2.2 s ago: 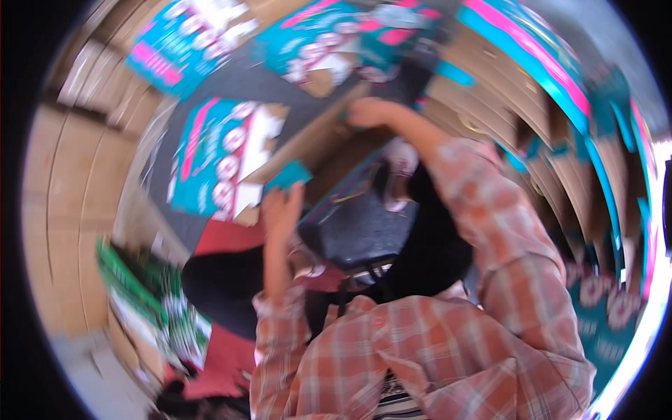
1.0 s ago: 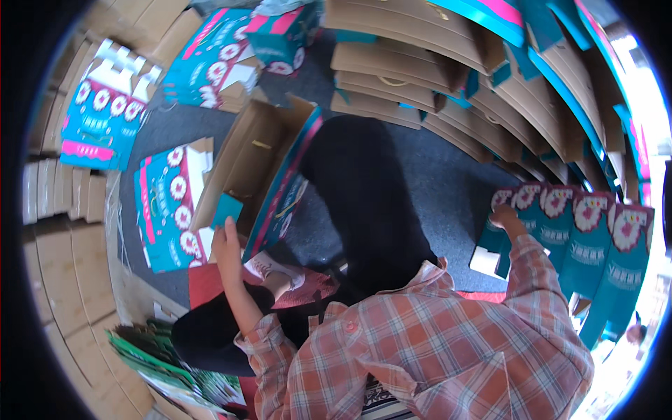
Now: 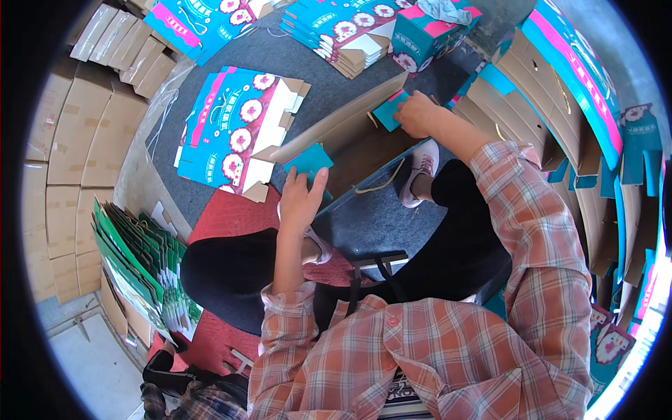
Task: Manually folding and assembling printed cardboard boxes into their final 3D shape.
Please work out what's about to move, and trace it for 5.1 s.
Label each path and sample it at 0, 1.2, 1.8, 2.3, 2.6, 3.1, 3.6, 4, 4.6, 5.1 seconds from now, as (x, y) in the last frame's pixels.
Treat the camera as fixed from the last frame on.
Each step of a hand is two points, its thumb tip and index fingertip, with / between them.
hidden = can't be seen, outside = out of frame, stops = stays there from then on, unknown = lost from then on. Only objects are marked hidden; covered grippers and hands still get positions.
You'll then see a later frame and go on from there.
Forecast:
teal and pink printed cardboard box: (352, 147) (357, 152) (351, 156) (354, 150) (355, 149) (357, 150) (356, 146) (358, 152) (434, 30) (596, 67)
left hand: (323, 169)/(305, 172) (286, 189)/(285, 181) (322, 181)/(282, 163) (327, 187)/(279, 167) (329, 186)/(280, 166) (329, 187)/(285, 166) (291, 182)/(291, 178) (311, 179)/(307, 185) (315, 119)/(293, 100) (553, 24)/outside
right hand: (405, 125)/(405, 118) (407, 119)/(407, 92) (394, 128)/(373, 103) (400, 110)/(414, 109) (401, 136)/(414, 127) (415, 150)/(418, 135) (397, 130)/(406, 90) (397, 129)/(415, 103) (539, 97)/(595, 61) (628, 141)/(651, 162)

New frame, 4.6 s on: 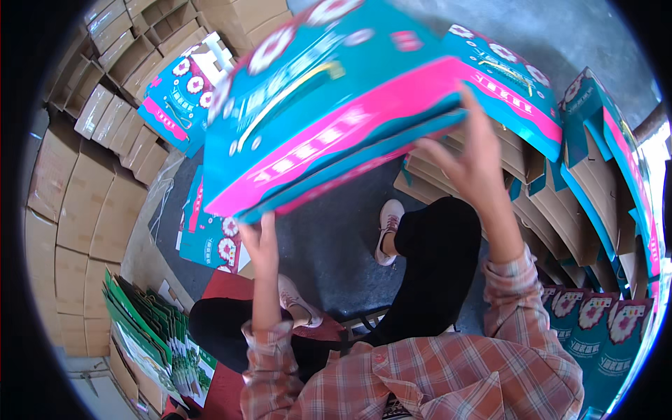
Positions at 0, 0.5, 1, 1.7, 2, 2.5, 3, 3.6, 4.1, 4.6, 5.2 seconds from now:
teal and pink printed cardboard box: (336, 115) (508, 70) (511, 82) (513, 66) stops
teal and pink printed cardboard box: (215, 233) (215, 233) (215, 233) (215, 233) (215, 233) (215, 233) (192, 218) (177, 213) (226, 179) (290, 231) (276, 216)
left hand: (268, 206)/(252, 194) (445, 56)/(413, 25) (428, 77)/(424, 47) (237, 272)/(229, 260) (247, 283)/(251, 280) (247, 272)/(249, 273) (237, 270)/(241, 276) (178, 216)/(183, 211) (132, 218)/(162, 207) (299, 222)/(272, 197) (280, 233)/(255, 201)
right hand: (421, 139)/(457, 77) (558, 122)/(592, 126) (562, 134)/(587, 132) (444, 171)/(444, 149) (353, 224)/(340, 204) (363, 221)/(356, 204) (364, 222)/(357, 204) (350, 218)/(335, 195) (286, 166)/(289, 157) (292, 187)/(299, 194) (289, 177)/(295, 185)

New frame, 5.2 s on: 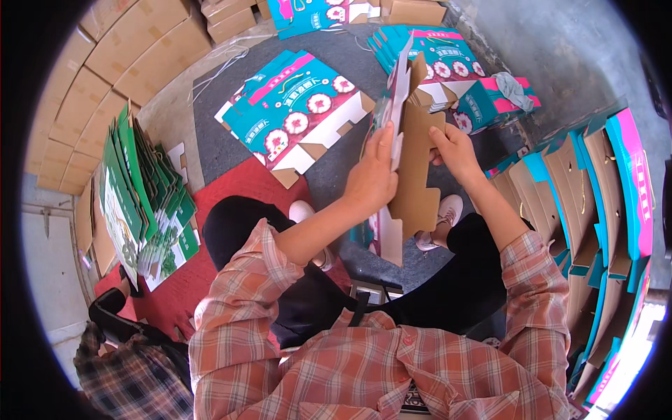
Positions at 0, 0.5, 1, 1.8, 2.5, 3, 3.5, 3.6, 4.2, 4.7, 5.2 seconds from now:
teal and pink printed cardboard box: (401, 152) (426, 157) (428, 168) (417, 157) (397, 164) (391, 157) (390, 157) (388, 157) (383, 163) (408, 200) (392, 163)
left hand: (389, 170)/(385, 122) (361, 202)/(399, 168) (400, 227)/(409, 192) (431, 241)/(432, 210) (363, 209)/(359, 193) (378, 196)/(364, 164) (378, 199)/(367, 172) (379, 199)/(370, 172) (296, 152)/(308, 159) (330, 189)/(339, 193) (301, 179)/(309, 166)
right hand: (432, 125)/(427, 135) (480, 113)/(476, 123) (478, 121)/(478, 125) (468, 125)/(478, 108) (465, 125)/(444, 140) (426, 172)/(431, 125) (423, 180)/(420, 152) (423, 179)/(421, 154) (456, 123)/(458, 123) (479, 138)/(464, 152) (473, 162)/(463, 153)

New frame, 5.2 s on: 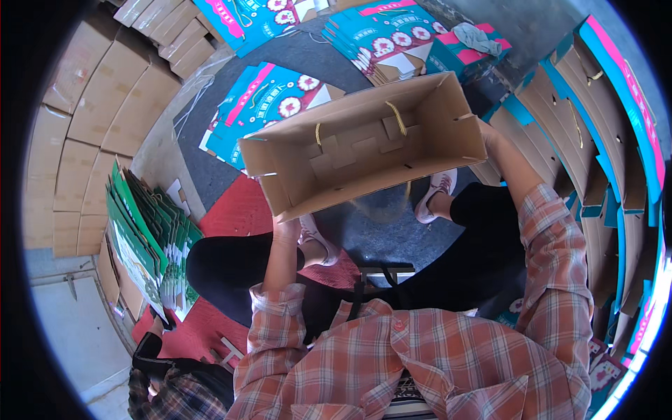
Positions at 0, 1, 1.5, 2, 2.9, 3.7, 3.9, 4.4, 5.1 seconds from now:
teal and pink printed cardboard box: (362, 145) (393, 154) (401, 162) (386, 166) (383, 169) (401, 160) (397, 161) (409, 126) (536, 244)
left hand: (275, 184)/(284, 169) (321, 167)/(311, 166) (335, 188)/(326, 177) (317, 189)/(316, 184) (337, 193)/(320, 173) (303, 172)/(314, 176) (326, 178)/(317, 175) (304, 148)/(297, 141) (497, 204)/(488, 178)
right hand: (445, 122)/(435, 115) (422, 104)/(426, 123) (419, 122)/(423, 132) (422, 152)/(437, 134) (440, 142)/(452, 130) (420, 165)/(429, 135) (417, 160)/(439, 134) (423, 99)/(449, 66) (532, 273)/(548, 265)

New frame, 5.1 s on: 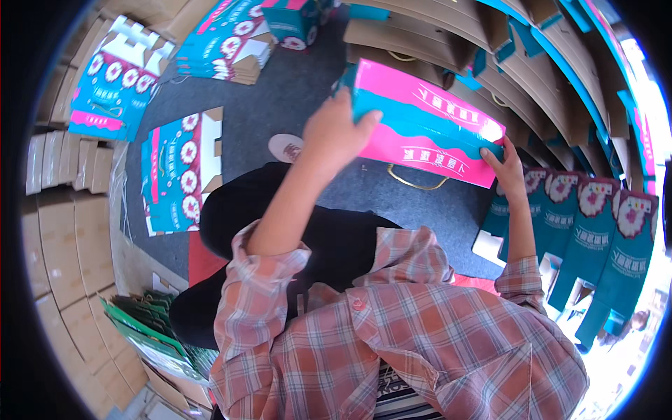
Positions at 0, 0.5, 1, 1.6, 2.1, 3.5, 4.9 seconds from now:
teal and pink printed cardboard box: (425, 124) (457, 164) (479, 148) (486, 149) (478, 143) (424, 204) (424, 204)
teal and pink printed cardboard box: (184, 171) (184, 171) (184, 171) (184, 171) (184, 171) (184, 171) (273, 136)
left hand: (373, 111)/(352, 94) (414, 203)/(403, 174) (409, 185)/(404, 156) (375, 188)/(373, 155) (377, 183)/(375, 150) (233, 206)/(206, 200) (99, 184)/(106, 177)
right hand: (480, 150)/(496, 132) (485, 218)/(495, 209) (408, 169)/(415, 147) (426, 169)/(438, 147) (419, 169)/(432, 146) (339, 166)/(329, 155) (232, 143)/(241, 131)

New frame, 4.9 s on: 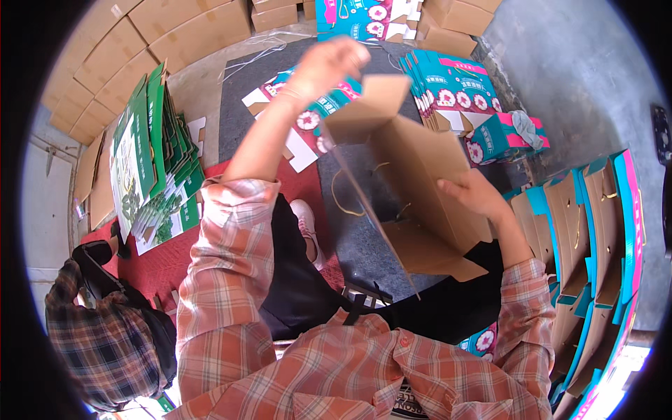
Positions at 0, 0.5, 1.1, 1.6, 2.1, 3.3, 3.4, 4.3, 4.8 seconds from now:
teal and pink printed cardboard box: (404, 184) (425, 172) (420, 158) (403, 161) (409, 154) (404, 150) (405, 151) (380, 148) (377, 153)
left hand: (365, 51)/(365, 54) (406, 162)/(383, 120) (381, 172)/(410, 144) (404, 207)/(422, 176) (406, 210)/(413, 187) (417, 202)/(428, 175) (424, 216)/(432, 190) (358, 181)/(379, 167) (376, 174)/(371, 148)
right hand: (441, 183)/(444, 180) (434, 150)/(429, 156) (464, 139)/(462, 145) (452, 143)/(454, 146) (453, 138)/(456, 145) (454, 139)/(453, 146) (456, 139)/(457, 146) (487, 138)/(488, 135) (468, 140)/(462, 135)

